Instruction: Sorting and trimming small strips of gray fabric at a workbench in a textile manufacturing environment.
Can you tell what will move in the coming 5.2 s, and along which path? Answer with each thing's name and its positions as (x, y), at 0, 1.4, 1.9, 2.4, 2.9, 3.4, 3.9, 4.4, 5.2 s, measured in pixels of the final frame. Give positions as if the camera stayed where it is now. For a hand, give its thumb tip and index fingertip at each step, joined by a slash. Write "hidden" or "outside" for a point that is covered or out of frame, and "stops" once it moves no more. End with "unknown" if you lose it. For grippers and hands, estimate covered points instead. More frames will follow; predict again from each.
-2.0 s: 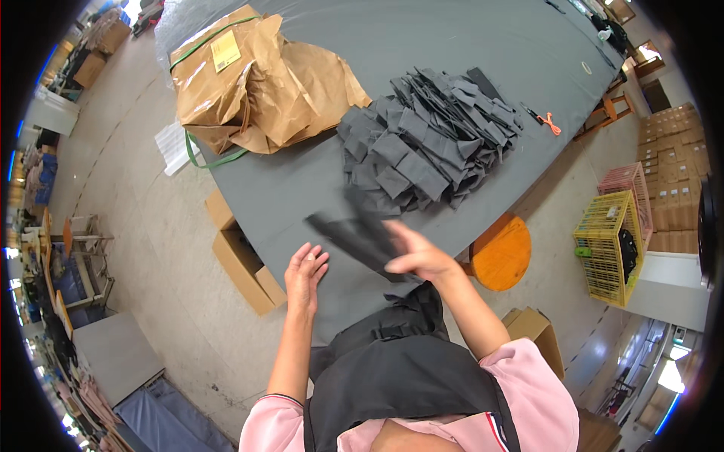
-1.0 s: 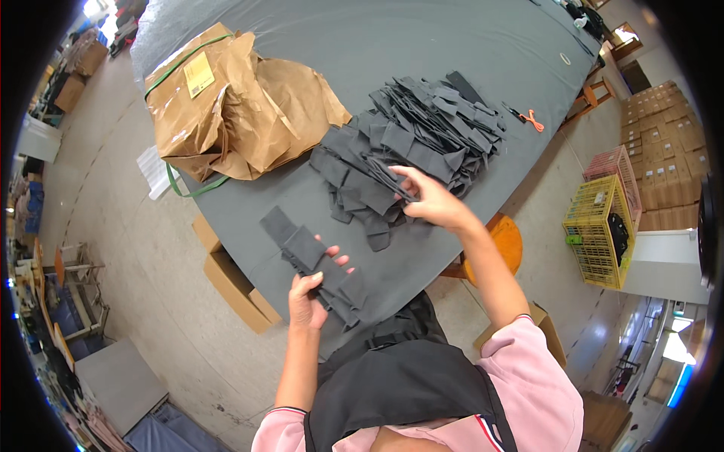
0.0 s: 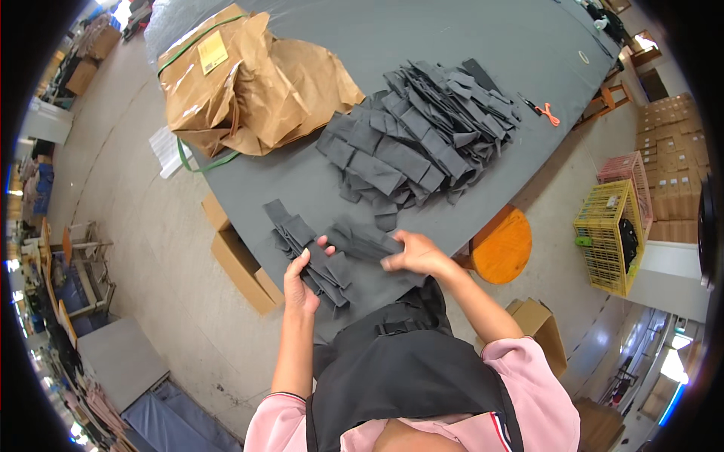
bundle of gray fabric strips: (310, 257) (305, 260) (295, 268) (309, 265) (296, 298) (300, 287) (310, 263) (309, 273) (313, 253)
left hand: (305, 251)/(317, 239) (314, 257)/(320, 251) (304, 264)/(310, 258) (328, 266)/(328, 261) (303, 302)/(304, 285) (308, 293)/(309, 275) (318, 267)/(320, 253) (314, 270)/(314, 256) (327, 266)/(329, 242)
right hand: (388, 263)/(393, 238) (387, 236)/(386, 184) (418, 220)/(403, 184) (434, 294)/(418, 269) (338, 285)/(336, 244) (379, 218)/(376, 176) (424, 157)/(438, 121) (422, 283)/(416, 263) (400, 168)/(396, 136)

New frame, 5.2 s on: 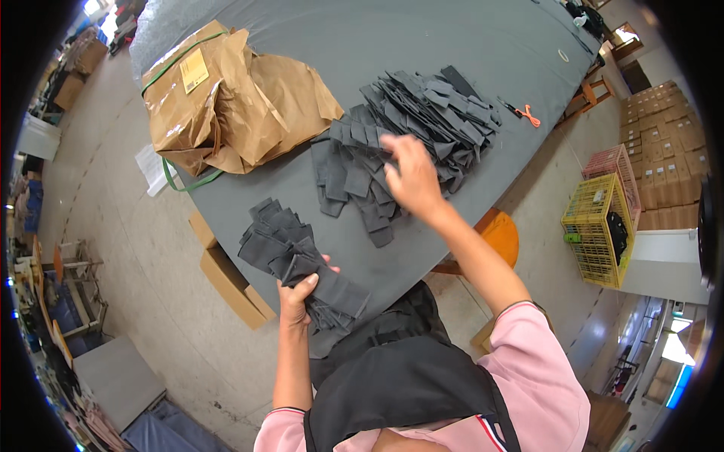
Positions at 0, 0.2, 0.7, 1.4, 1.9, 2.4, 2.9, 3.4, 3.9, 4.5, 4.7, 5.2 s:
bundle of gray fabric strips: (301, 264) (312, 261) (310, 262) (316, 268) (343, 269) (308, 311) (257, 280) (272, 284) (259, 195) (245, 196) stops
bundle of gray fabric strips: hidden hidden hidden hidden hidden hidden hidden hidden hidden (370, 150) (406, 132) (373, 272)
left hand: (316, 277)/(317, 253) (323, 276)/(324, 252) (319, 272)/(322, 253) (328, 274)/(328, 254) (344, 268)/(341, 250) (311, 313)/(305, 292) (259, 290)/(246, 259) (272, 284)/(247, 249) (273, 230)/(253, 164) (264, 224)/(244, 164) (266, 215)/(244, 154) (396, 283)/(381, 255)
right hand: (385, 176)/(379, 145) (388, 151)/(391, 127) (399, 182)/(410, 149) (406, 154)/(408, 131) (368, 275)/(361, 240) (410, 288)/(408, 266) (336, 261)/(322, 249) (297, 281)/(306, 256) (287, 219)/(294, 210) (389, 175)/(384, 136) (410, 146)/(399, 123) (380, 253)/(366, 240)

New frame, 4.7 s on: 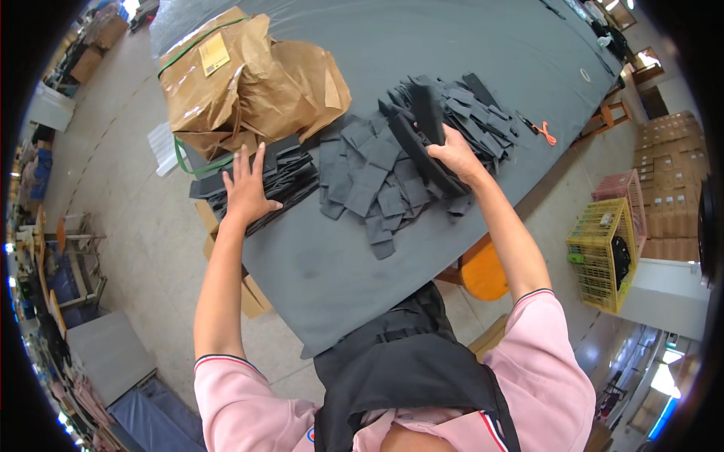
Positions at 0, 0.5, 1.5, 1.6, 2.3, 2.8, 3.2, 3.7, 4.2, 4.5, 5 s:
bundle of gray fabric strips: (424, 138) (379, 274) (336, 258) (334, 260) (345, 248) (340, 257) (328, 259) (322, 270) (352, 270) (319, 284) (302, 281)
left hand: (277, 206)/(261, 144) (401, 287)/(388, 257) (365, 272)/(350, 254) (356, 272)/(343, 256) (366, 258)/(360, 242) (365, 280)/(362, 256) (353, 291)/(352, 272) (340, 294)/(343, 266) (373, 284)/(366, 263) (340, 302)/(333, 279) (319, 293)/(324, 277)
right hand: (427, 152)/(418, 128) (388, 256)/(375, 242) (364, 185)/(389, 142) (369, 193)/(388, 146) (427, 204)/(416, 172) (363, 265)/(357, 241) (393, 173)/(409, 149) (403, 177)/(407, 149) (409, 289)/(420, 249) (351, 310)/(348, 278) (374, 196)/(404, 153)

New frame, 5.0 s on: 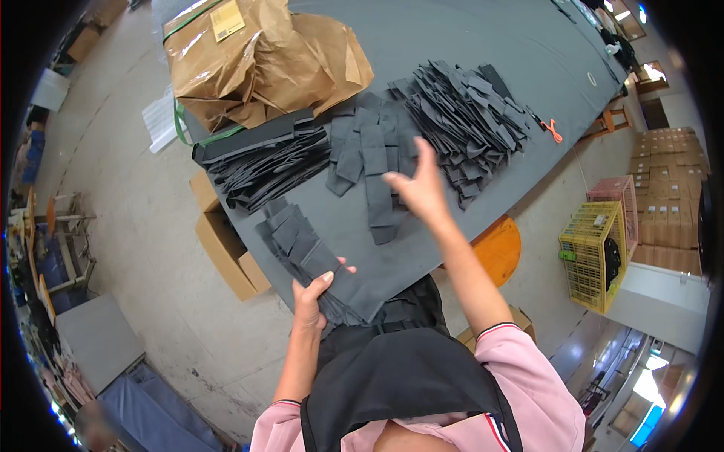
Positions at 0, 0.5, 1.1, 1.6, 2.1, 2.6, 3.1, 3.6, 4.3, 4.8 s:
bundle of gray fabric strips: (312, 262) (320, 253) (356, 262) (346, 257) (331, 252) (333, 241) (331, 256) (344, 267) (283, 235) (304, 208)
left hand: (331, 275)/(335, 258) (339, 270)/(343, 251) (364, 266)/(349, 249) (368, 264)/(356, 245) (346, 278)/(352, 243) (350, 269)/(357, 235) (339, 285)/(350, 248) (359, 281)/(342, 253) (287, 261)/(260, 211) (290, 235)/(307, 180)
right hand: (389, 177)/(422, 135) (434, 242)/(420, 211) (405, 253)/(404, 246) (402, 281)/(404, 247) (406, 174)/(428, 145) (384, 162)/(415, 128) (436, 245)/(428, 216) (386, 267)/(400, 240) (334, 249)/(325, 231) (411, 208)/(410, 187)

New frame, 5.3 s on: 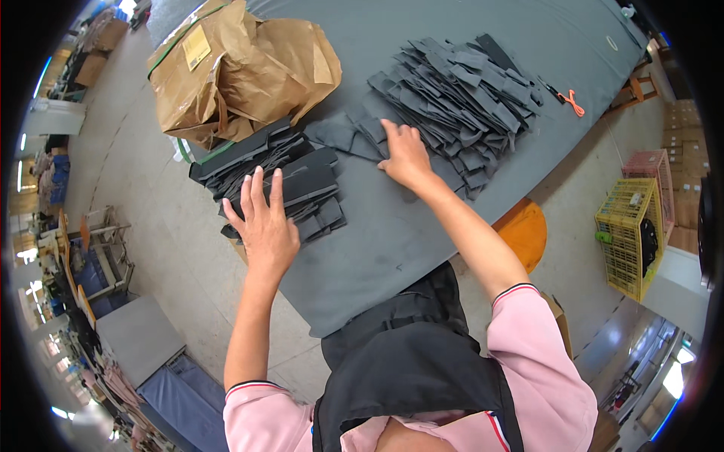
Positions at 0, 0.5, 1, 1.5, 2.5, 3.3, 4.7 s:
bundle of gray fabric strips: (368, 140) (385, 153) (422, 251) (423, 236) (415, 230) (383, 220) (382, 211)
left hand: (282, 222)/(278, 172) (383, 266)/(361, 231) (434, 240)/(430, 223) (440, 230)/(443, 227) (428, 227)/(421, 214) (389, 215)/(397, 212) (386, 201)/(392, 192)
right hand: (380, 166)/(385, 121) (384, 178)/(389, 137) (425, 273)/(422, 238) (444, 249)/(456, 251) (422, 302)/(426, 301) (457, 227)/(451, 209) (473, 220)/(459, 202)

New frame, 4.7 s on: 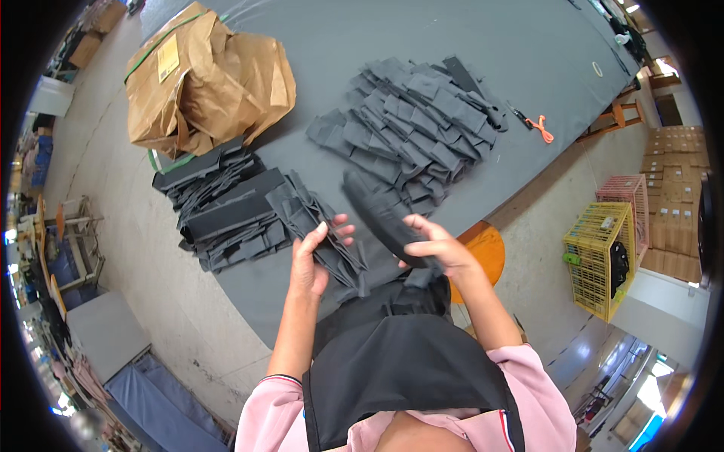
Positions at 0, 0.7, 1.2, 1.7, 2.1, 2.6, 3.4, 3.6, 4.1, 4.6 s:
bundle of gray fabric strips: (320, 233) (332, 238) (337, 226) (341, 225) (349, 222) (339, 213) (328, 241) (307, 238) (311, 225) (324, 228)
left hand: (323, 225)/(332, 215) (351, 243)/(352, 226) (360, 235)/(358, 210) (361, 229)/(360, 211) (372, 229)/(370, 211) (360, 213)/(359, 194) (351, 267)/(340, 233) (331, 258)/(326, 227) (330, 240)/(329, 213) (343, 235)/(339, 214)
right hand: (408, 247)/(399, 227) (362, 277)/(364, 232) (406, 148)/(411, 114) (392, 138)/(408, 101) (393, 137)/(394, 108) (419, 151)/(415, 147) (440, 141)/(413, 136) (363, 155)/(375, 119) (392, 168)/(385, 124) (408, 204)/(409, 191)

